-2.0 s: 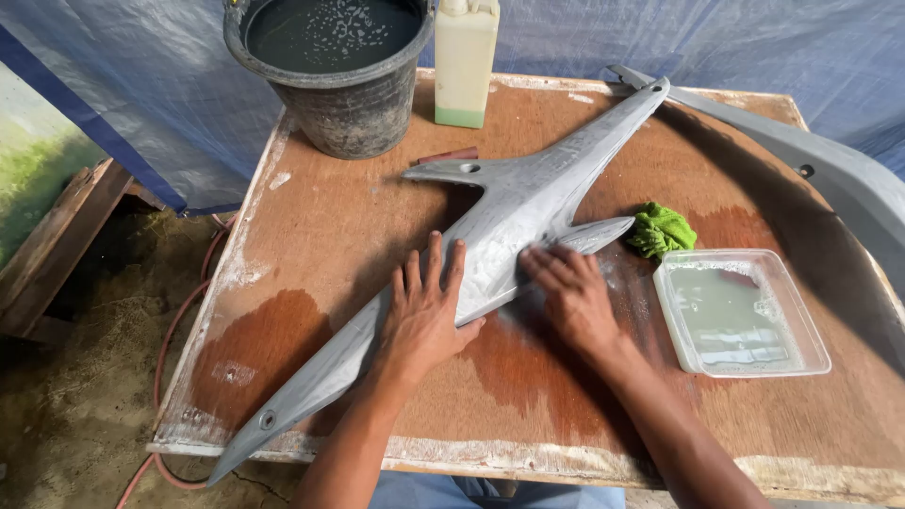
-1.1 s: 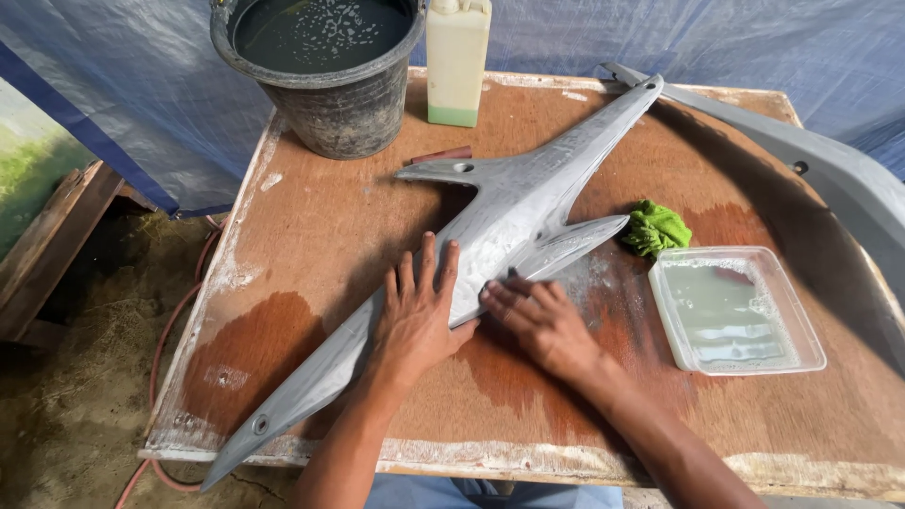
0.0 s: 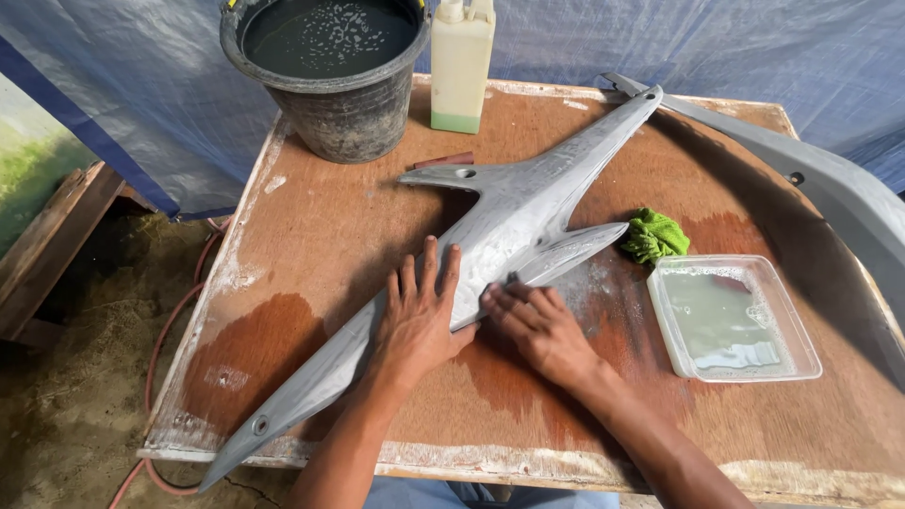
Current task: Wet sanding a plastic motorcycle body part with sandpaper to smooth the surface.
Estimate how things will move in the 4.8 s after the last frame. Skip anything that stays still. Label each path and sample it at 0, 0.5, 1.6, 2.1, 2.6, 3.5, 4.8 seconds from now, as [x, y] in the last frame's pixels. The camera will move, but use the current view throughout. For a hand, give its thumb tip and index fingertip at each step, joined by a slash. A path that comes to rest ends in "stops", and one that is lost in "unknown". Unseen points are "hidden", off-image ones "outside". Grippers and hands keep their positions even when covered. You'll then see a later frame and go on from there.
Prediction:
small dark sandpaper piece: [511, 279] hidden [495, 278] [499, 279] [490, 286] [498, 279] [510, 286]
right hand: [509, 309]/[486, 294] [521, 300]/[493, 285] [524, 304]/[493, 288] [517, 305]/[495, 300] [508, 308]/[493, 300] [529, 302]/[495, 294] [533, 298]/[507, 288]

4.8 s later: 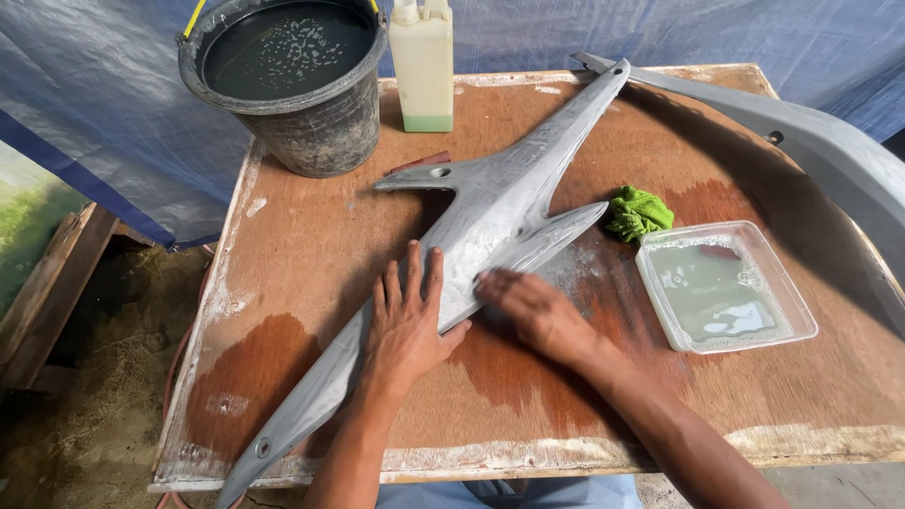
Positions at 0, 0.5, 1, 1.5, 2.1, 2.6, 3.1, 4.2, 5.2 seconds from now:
small dark sandpaper piece: [481, 281] [501, 257] [520, 235] [503, 251] [469, 289] [469, 288] [463, 294] hidden hidden
right hand: [505, 291]/[478, 283] [509, 278]/[490, 263] [537, 259]/[510, 249] [516, 272]/[493, 263] [492, 304]/[468, 298] [493, 303]/[469, 296] [489, 308]/[463, 297] [541, 263]/[511, 253] [560, 264]/[556, 256]

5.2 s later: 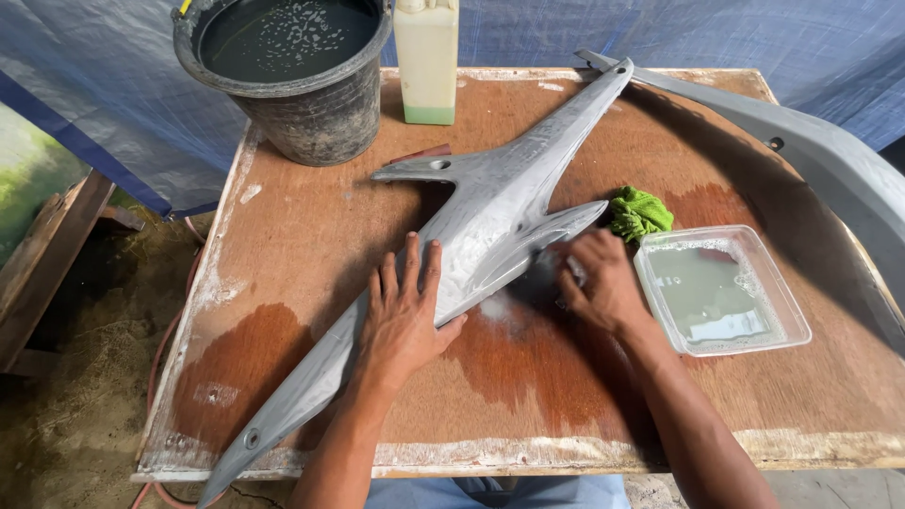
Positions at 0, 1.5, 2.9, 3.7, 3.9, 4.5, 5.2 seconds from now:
small dark sandpaper piece: hidden hidden hidden [668, 261] [675, 278] [667, 273] [673, 236]
green cloth: [639, 212] [543, 229] [636, 204] stops
right hand: [561, 264]/[557, 255] [551, 264]/[554, 229] [688, 256]/[697, 239] [663, 274]/[666, 269] [671, 276]/[686, 281] [683, 273]/[689, 284] [676, 253]/[672, 240]

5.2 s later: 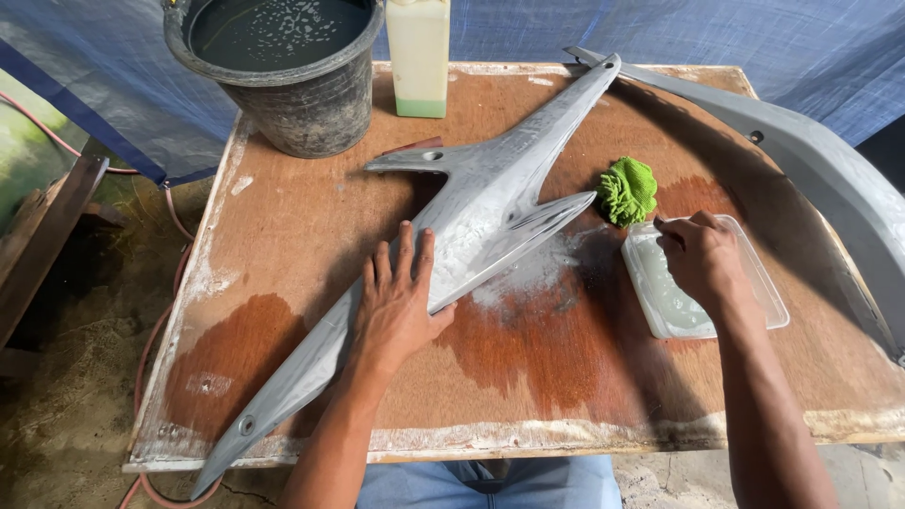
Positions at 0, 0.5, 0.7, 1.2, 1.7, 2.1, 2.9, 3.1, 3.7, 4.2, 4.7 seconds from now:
small dark sandpaper piece: [660, 222] [590, 236] [559, 242] [470, 260] [467, 267] [462, 272] [524, 228] [465, 279] [495, 260] hidden hidden
right hand: [663, 239]/[659, 227] [535, 247]/[518, 243] [545, 243]/[523, 235] [495, 281]/[468, 269] [492, 287]/[464, 267] [490, 294]/[458, 277] [539, 254]/[515, 233] [485, 297]/[461, 282] [515, 283]/[489, 265] [524, 274]/[502, 253] [530, 267]/[504, 244]

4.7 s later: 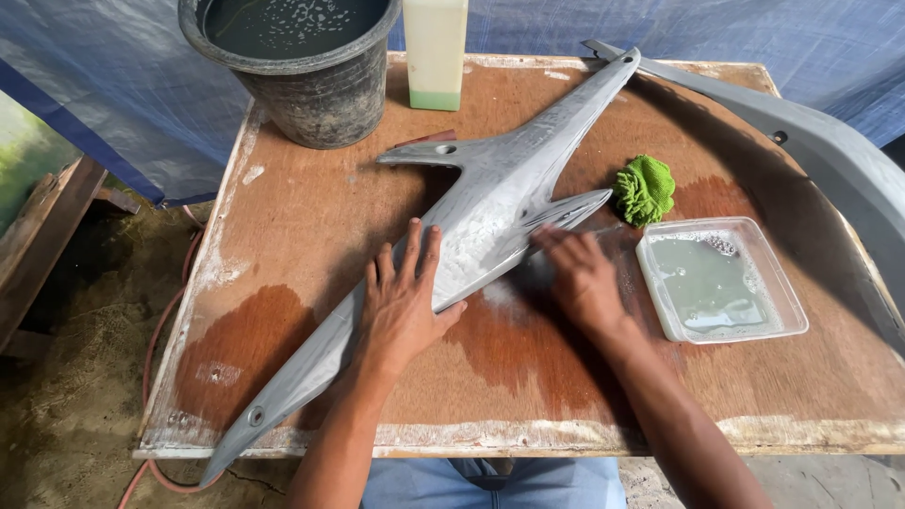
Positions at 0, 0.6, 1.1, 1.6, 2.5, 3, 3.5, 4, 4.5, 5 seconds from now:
small dark sandpaper piece: hidden hidden hidden hidden hidden [483, 253] [477, 270] [476, 271] [495, 245] [517, 219]
right hand: [544, 263]/[519, 240] [559, 248]/[535, 221] [538, 261]/[515, 235] [515, 275]/[488, 249] [528, 262]/[498, 238] [503, 271]/[472, 261] [509, 285]/[486, 276] [496, 288]/[475, 272] [516, 268]/[486, 253] [519, 255]/[493, 235]

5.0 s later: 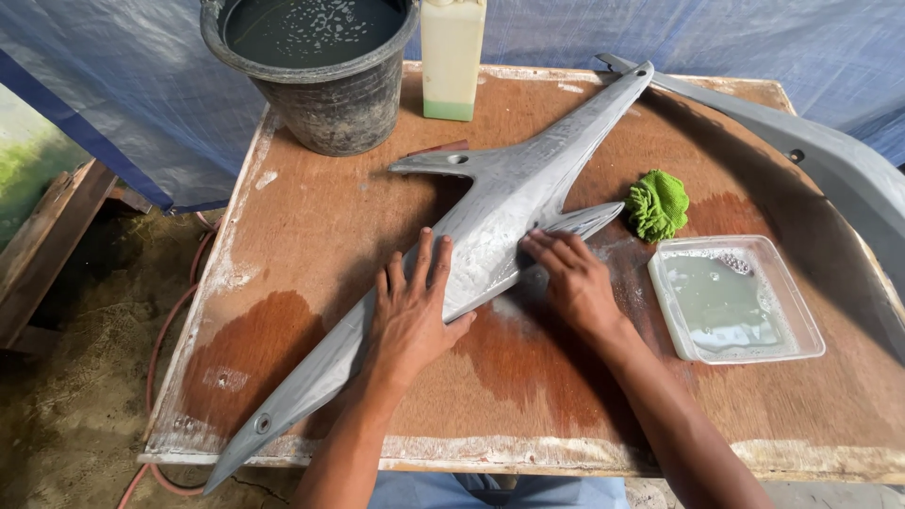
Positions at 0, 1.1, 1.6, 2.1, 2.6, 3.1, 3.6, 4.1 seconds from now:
small dark sandpaper piece: [529, 235] [479, 286] [489, 279] [509, 256] [529, 234] [519, 248] [508, 263] [496, 278]
right hand: [531, 270]/[505, 250] [510, 290]/[480, 283] [511, 298]/[482, 285] [528, 277]/[500, 259] [543, 262]/[512, 242] [545, 268]/[516, 246] [522, 288]/[497, 268] [518, 299]/[492, 282]

